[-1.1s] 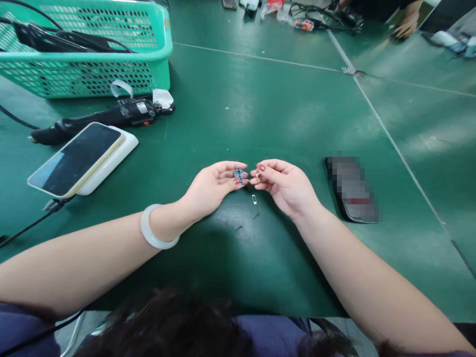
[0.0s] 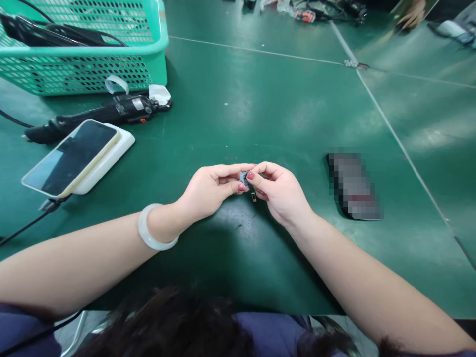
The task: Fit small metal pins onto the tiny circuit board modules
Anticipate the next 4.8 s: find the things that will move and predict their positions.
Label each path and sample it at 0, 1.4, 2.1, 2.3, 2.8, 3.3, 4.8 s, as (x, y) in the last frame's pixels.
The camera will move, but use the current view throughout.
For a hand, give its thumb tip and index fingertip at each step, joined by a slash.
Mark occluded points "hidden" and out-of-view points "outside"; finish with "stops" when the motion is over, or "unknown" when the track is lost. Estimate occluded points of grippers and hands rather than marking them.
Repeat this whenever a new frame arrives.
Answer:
tiny blue-grey circuit module: (244, 179) (233, 171) (236, 172) (236, 174) (237, 171) stops
left hand: (247, 187)/(255, 167) (236, 169)/(234, 163) (244, 176)/(235, 170) (243, 175)/(235, 171) (240, 171)/(233, 167) (237, 171)/(231, 168) (236, 168)/(232, 167)
right hand: (245, 172)/(252, 178) (245, 176)/(245, 185) (243, 169)/(245, 179) (244, 169)/(246, 180) (254, 168)/(249, 172) (246, 180)/(244, 187) (247, 185)/(246, 184)

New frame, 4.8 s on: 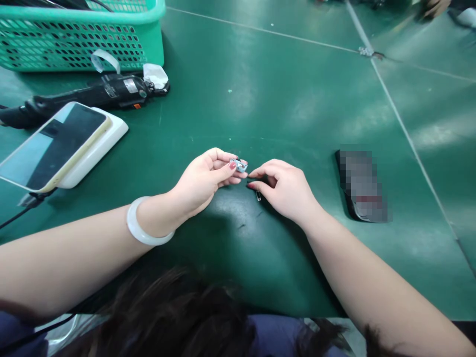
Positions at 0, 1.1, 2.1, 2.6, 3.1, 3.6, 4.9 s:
tiny blue-grey circuit module: (239, 165) (241, 166) (242, 167) (244, 171) (245, 176) (244, 174) (113, 187)
rectangular slotted metal clip: (259, 196) (259, 196) (255, 176) (260, 171) (250, 175) hidden hidden
left hand: (241, 163)/(236, 162) (248, 172)/(234, 166) (248, 172)/(235, 166) (247, 178)/(244, 163) (248, 183)/(247, 169) (249, 180)/(245, 167) (123, 191)/(132, 175)
right hand: (250, 181)/(249, 180) (258, 178)/(256, 180) (262, 175)/(260, 173) (268, 167)/(265, 174) (258, 169)/(254, 176) (252, 175)/(250, 172) (270, 156)/(265, 158)

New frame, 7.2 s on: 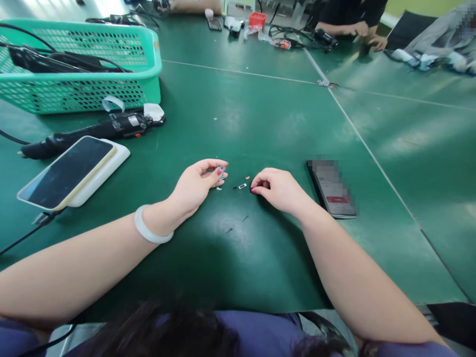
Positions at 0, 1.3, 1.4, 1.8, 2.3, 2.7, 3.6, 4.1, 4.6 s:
tiny blue-grey circuit module: (221, 174) (233, 183) (233, 185) (235, 186) (236, 187) (235, 187) (235, 182) stops
left hand: (228, 168)/(227, 166) (237, 180)/(239, 173) (239, 181)/(240, 174) (238, 182)/(242, 173) (240, 186)/(243, 176) (240, 183)/(244, 175) (238, 185)/(238, 170) stops
right hand: (254, 189)/(253, 190) (240, 182)/(241, 190) (242, 182)/(242, 190) (243, 185)/(243, 194) (242, 183)/(248, 197) (241, 180)/(248, 196) (237, 181)/(236, 179) (241, 181)/(238, 181) (241, 181)/(240, 183)

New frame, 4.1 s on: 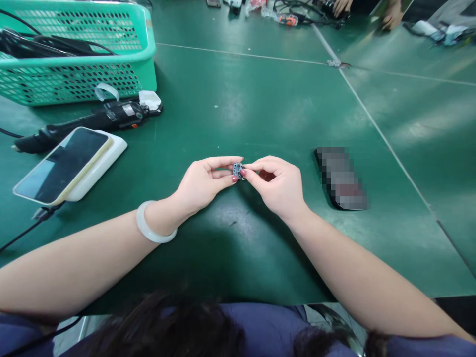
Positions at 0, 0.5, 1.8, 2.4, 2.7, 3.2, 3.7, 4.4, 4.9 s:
tiny blue-grey circuit module: (238, 171) (239, 172) (222, 158) (230, 165) (231, 166) (229, 164) (232, 171) (241, 182) (242, 183)
left hand: (243, 178)/(243, 160) (244, 178)/(244, 161) (229, 160)/(223, 153) (238, 168)/(227, 160) (240, 174)/(225, 163) (234, 164)/(224, 161) (237, 168)/(228, 167) (246, 176)/(241, 179) (245, 175)/(240, 179)
right hand: (244, 171)/(241, 172) (244, 172)/(243, 174) (241, 177)/(238, 179) (238, 173)/(238, 177) (239, 171)/(242, 176) (257, 162)/(251, 162) (256, 163)/(253, 171) (249, 173)/(245, 186) (251, 168)/(245, 176)

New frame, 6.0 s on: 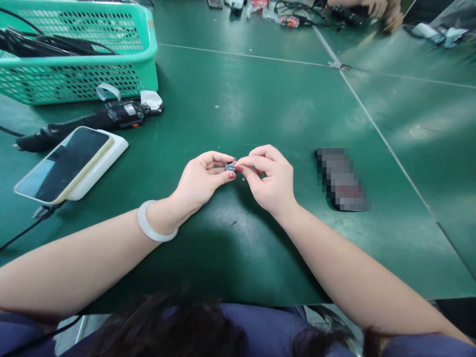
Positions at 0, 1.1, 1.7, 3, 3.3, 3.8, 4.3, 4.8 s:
tiny blue-grey circuit module: (231, 167) (232, 163) (233, 165) (236, 174) (234, 174) (235, 171) (231, 172) (160, 185)
left hand: (239, 174)/(233, 162) (233, 162)/(232, 158) (234, 164)/(234, 158) (243, 181)/(239, 169) (243, 181)/(239, 171) (240, 178)/(238, 166) (234, 168)/(236, 162) (171, 183)/(171, 179)
right hand: (241, 164)/(234, 167) (249, 176)/(244, 179) (249, 170)/(245, 172) (248, 169)/(242, 175) (247, 170)/(241, 177) (241, 175)/(239, 170) (232, 176)/(235, 176) (236, 176)/(237, 170)

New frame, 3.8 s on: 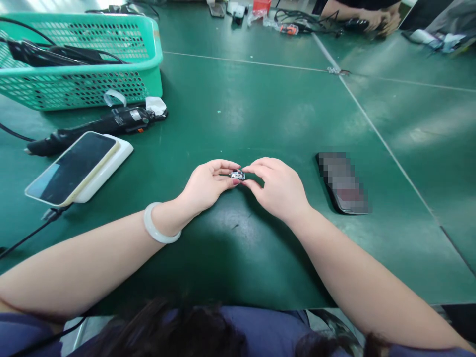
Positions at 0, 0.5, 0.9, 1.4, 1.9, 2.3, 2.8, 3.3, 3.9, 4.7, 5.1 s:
tiny blue-grey circuit module: (237, 175) (234, 176) (164, 187) (104, 208) (161, 185) (209, 165) (220, 170) (227, 175) (232, 177) stops
rectangular slotted metal clip: hidden hidden hidden (124, 203) (173, 192) (217, 182) hidden hidden hidden hidden hidden
left hand: (243, 181)/(240, 169) (236, 171)/(238, 166) (175, 185)/(174, 182) (113, 208)/(117, 204) unknown
right hand: (243, 179)/(241, 174) (234, 179)/(237, 179) (238, 179)/(239, 173) (242, 177)/(238, 169) (241, 177)/(237, 169) (245, 175)/(238, 170) (236, 179)/(232, 176) (246, 169)/(242, 168) (236, 175)/(238, 178) stops

